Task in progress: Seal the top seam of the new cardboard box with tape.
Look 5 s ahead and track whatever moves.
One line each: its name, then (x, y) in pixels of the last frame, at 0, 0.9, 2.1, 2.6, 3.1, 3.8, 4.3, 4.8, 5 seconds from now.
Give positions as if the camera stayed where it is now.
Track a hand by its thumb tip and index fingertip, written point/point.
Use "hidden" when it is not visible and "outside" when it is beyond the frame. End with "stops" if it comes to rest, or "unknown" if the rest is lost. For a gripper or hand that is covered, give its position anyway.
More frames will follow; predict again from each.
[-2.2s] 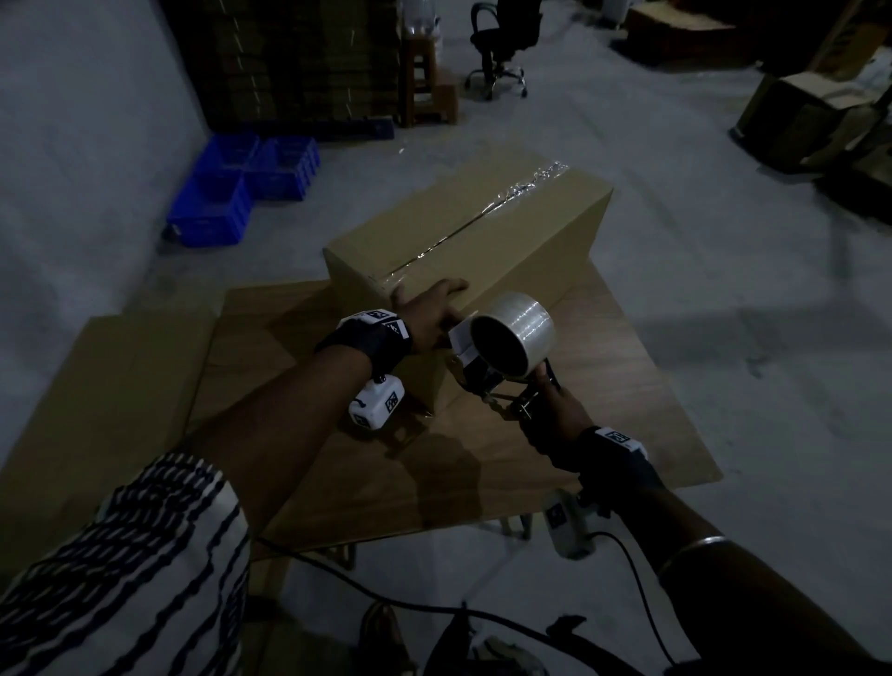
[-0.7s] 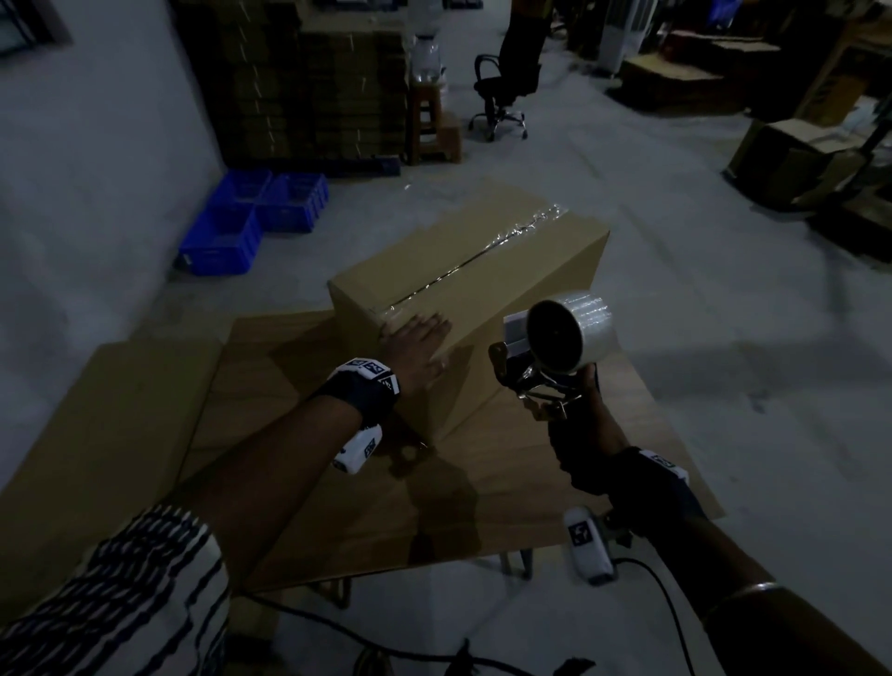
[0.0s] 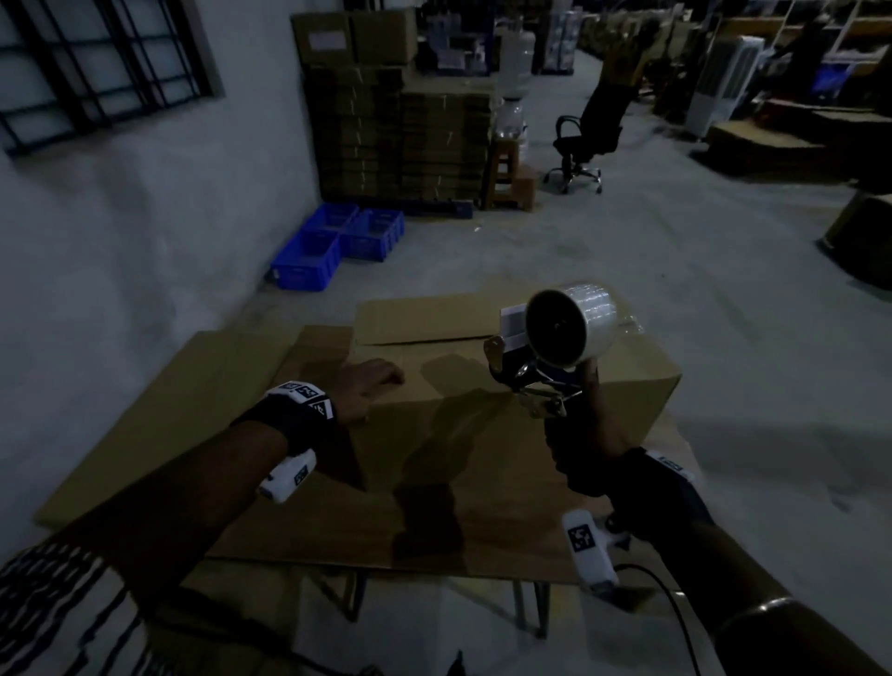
handheld tape dispenser with clear tape roll: (555, 360) (642, 260) (697, 257) (691, 264) (686, 271) (673, 289) (663, 287) stops
left hand: (373, 410)/(402, 377) (567, 254)/(565, 266) (620, 261)/(625, 276) unknown
right hand: (586, 359)/(519, 389) (664, 250)/(623, 311) (724, 247)/(677, 307) unknown

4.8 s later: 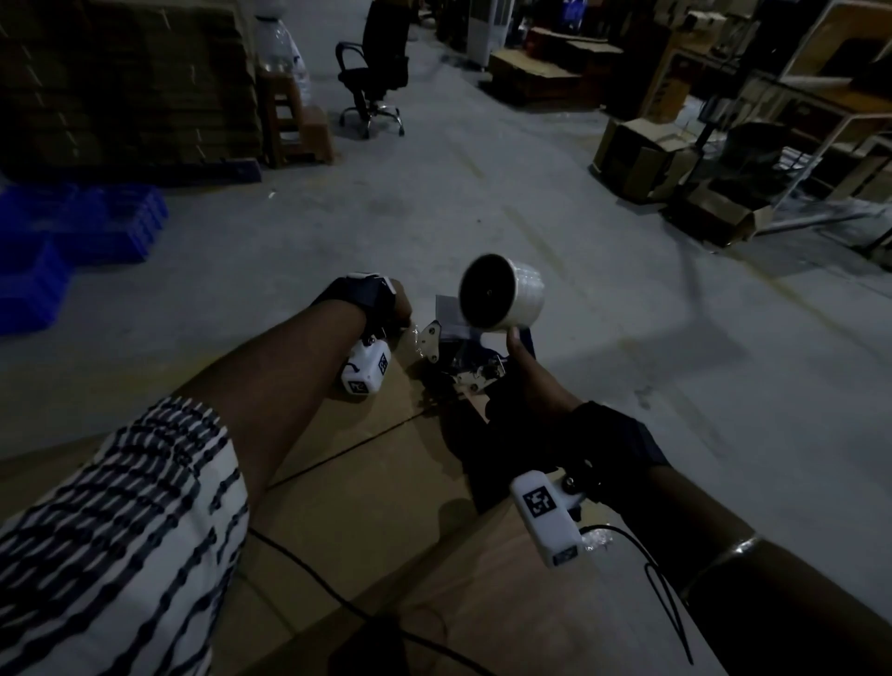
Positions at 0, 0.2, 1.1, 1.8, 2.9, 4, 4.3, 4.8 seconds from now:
handheld tape dispenser with clear tape roll: (485, 337) (488, 339) (500, 359) (530, 398) (489, 356) (531, 409) (526, 401) (518, 381)
left hand: (406, 324)/(394, 329) (401, 321)/(380, 307) (407, 320)/(391, 320) (416, 329)/(394, 327) (405, 330)/(408, 323) (437, 362)/(450, 352) (439, 368)/(449, 358) (430, 356)/(428, 351)
right hand: (503, 318)/(486, 326) (515, 330)/(506, 333) (531, 353)/(490, 378) (568, 388)/(523, 450) (527, 338)/(509, 399) (565, 394)/(575, 480) (562, 385)/(571, 476) (553, 364)/(564, 447)

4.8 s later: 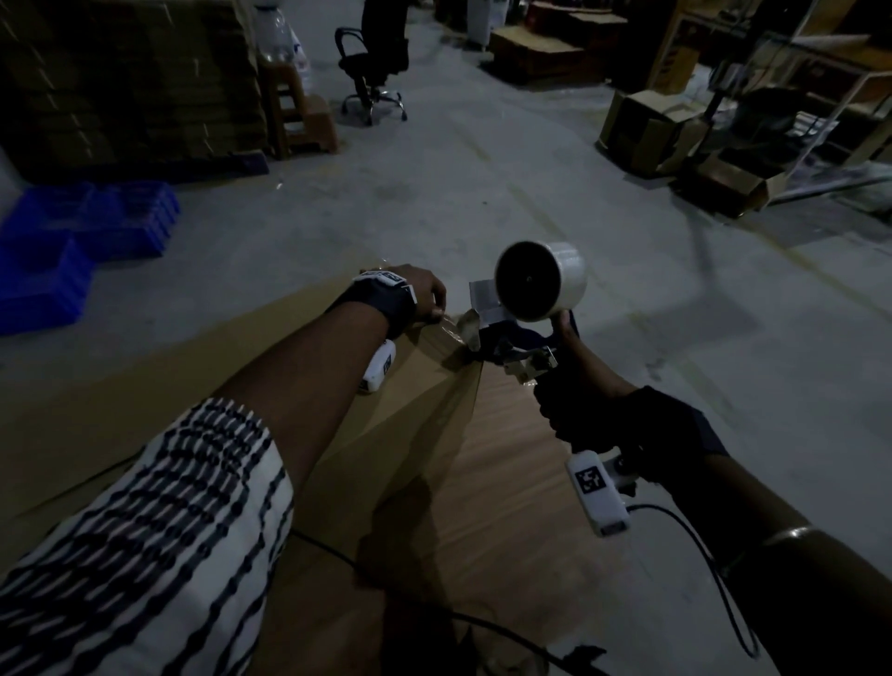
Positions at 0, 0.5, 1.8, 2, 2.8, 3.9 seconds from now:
handheld tape dispenser with clear tape roll: (525, 325) (541, 357) (541, 370) (554, 372) (540, 387) (539, 367)
left hand: (443, 316)/(441, 312) (440, 312)/(438, 306) (463, 325)/(464, 323) (462, 326)/(462, 324) (482, 351)/(481, 343) (483, 349)/(478, 355)
right hand: (557, 306)/(570, 384) (575, 346)/(584, 424) (573, 366)/(573, 442) (590, 368)/(580, 447) (577, 389)/(525, 417) (577, 362)/(525, 405)

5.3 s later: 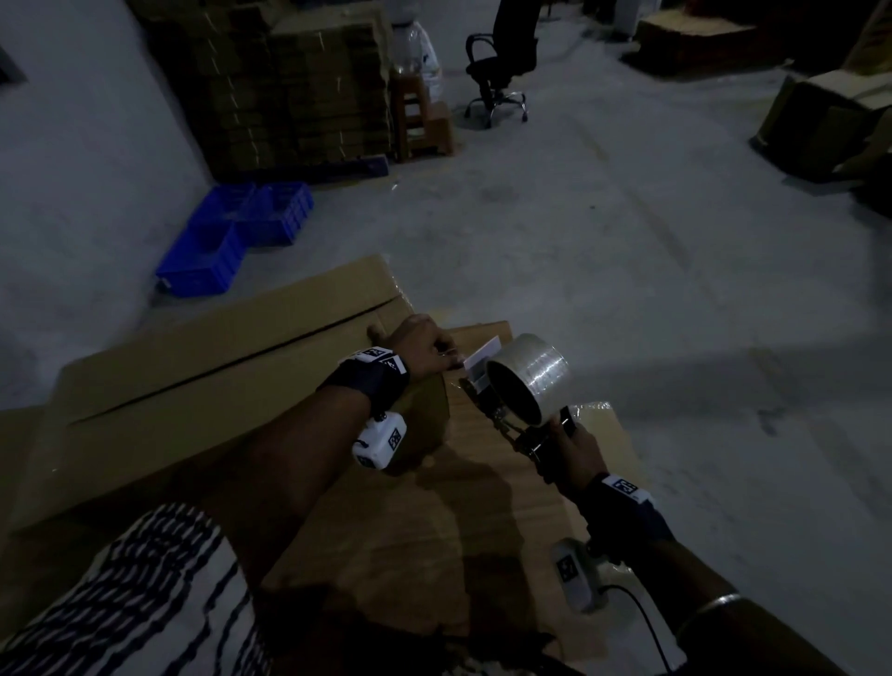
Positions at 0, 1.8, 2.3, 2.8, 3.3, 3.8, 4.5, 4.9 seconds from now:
brown cardboard box: (251, 397) (251, 397) (251, 397) (251, 397) (251, 397) (251, 397) (251, 397) (163, 436)
handheld tape dispenser with clear tape roll: (519, 394) (524, 395) (502, 423) (485, 448) (475, 448) (454, 447) stops
left hand: (464, 362)/(448, 367) (457, 358)/(459, 358) (437, 368)/(431, 360) (406, 392)/(433, 362) (392, 414)/(397, 382) (365, 425)/(344, 357) (345, 444)/(337, 363) (324, 392)/(333, 387)
right hand: (548, 404)/(530, 435) (549, 398)/(530, 454) (518, 414)/(489, 454) (496, 438)/(478, 462) (486, 433)/(504, 451) (369, 426)/(380, 405) (363, 481)/(363, 425) (381, 449)/(380, 413)

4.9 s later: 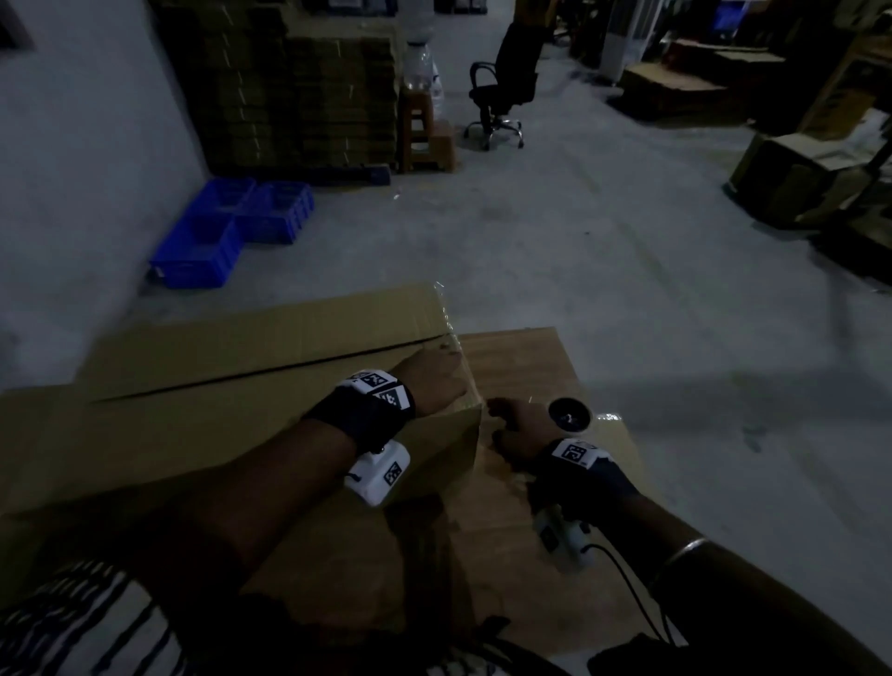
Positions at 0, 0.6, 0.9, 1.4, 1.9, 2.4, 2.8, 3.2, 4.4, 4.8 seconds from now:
brown cardboard box: (279, 411) (267, 410) (265, 416) (278, 423) (287, 415) (287, 415) (287, 415) (287, 415) (284, 426) (294, 428)
left hand: (454, 375)/(451, 371) (446, 347)/(429, 318) (451, 355)/(428, 325) (444, 355)/(430, 333) (444, 352)/(438, 312) (446, 352)/(438, 308) (444, 353)/(434, 311) (442, 350)/(434, 316) (331, 426)/(313, 373) (327, 419)/(309, 373)
right hand: (497, 432)/(486, 400) (466, 394)/(470, 385) (477, 395)/(464, 366) (479, 369)/(459, 347) (462, 328)/(449, 311) (453, 313)/(445, 291) (452, 321)/(454, 302) (459, 350)/(459, 331) (424, 415)/(451, 370) (395, 401)/(425, 358)

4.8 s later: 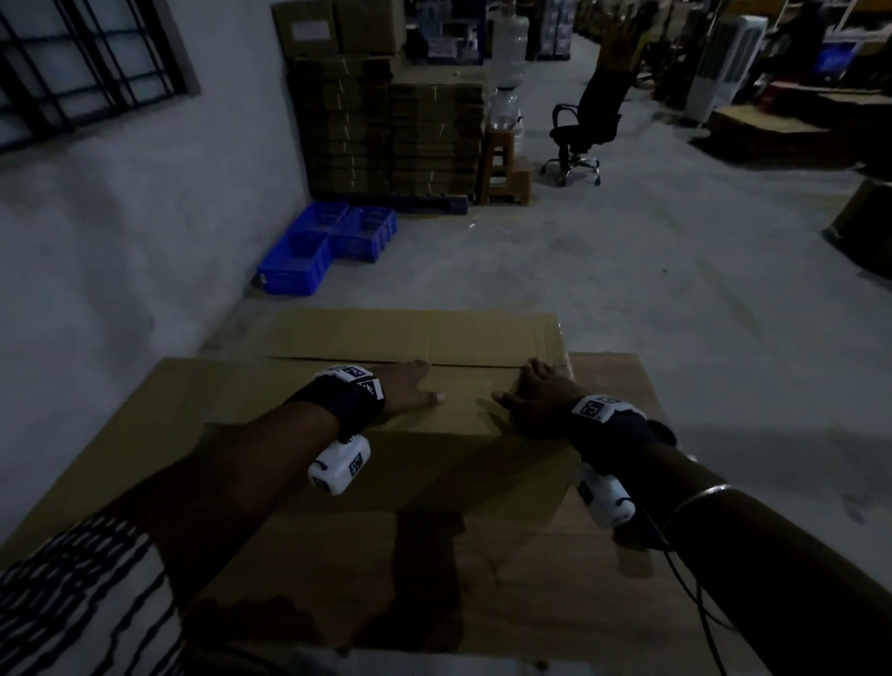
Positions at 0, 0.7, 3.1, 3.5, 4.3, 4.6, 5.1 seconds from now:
brown cardboard box: (411, 404) (383, 396) (336, 377) (325, 387) (390, 402) (409, 384) (410, 382)
left hand: (443, 399)/(425, 360) (353, 387)/(347, 355) (221, 389)/(249, 373) (225, 404)/(250, 379) (357, 479)/(366, 437) (422, 457)/(408, 412) (427, 453)/(413, 410)
right hand: (499, 391)/(524, 359) (448, 376)/(514, 362) (267, 411)/(303, 373) (209, 463)/(266, 386) (411, 485)/(404, 433) (476, 466)/(482, 417) (494, 462)/(499, 444)

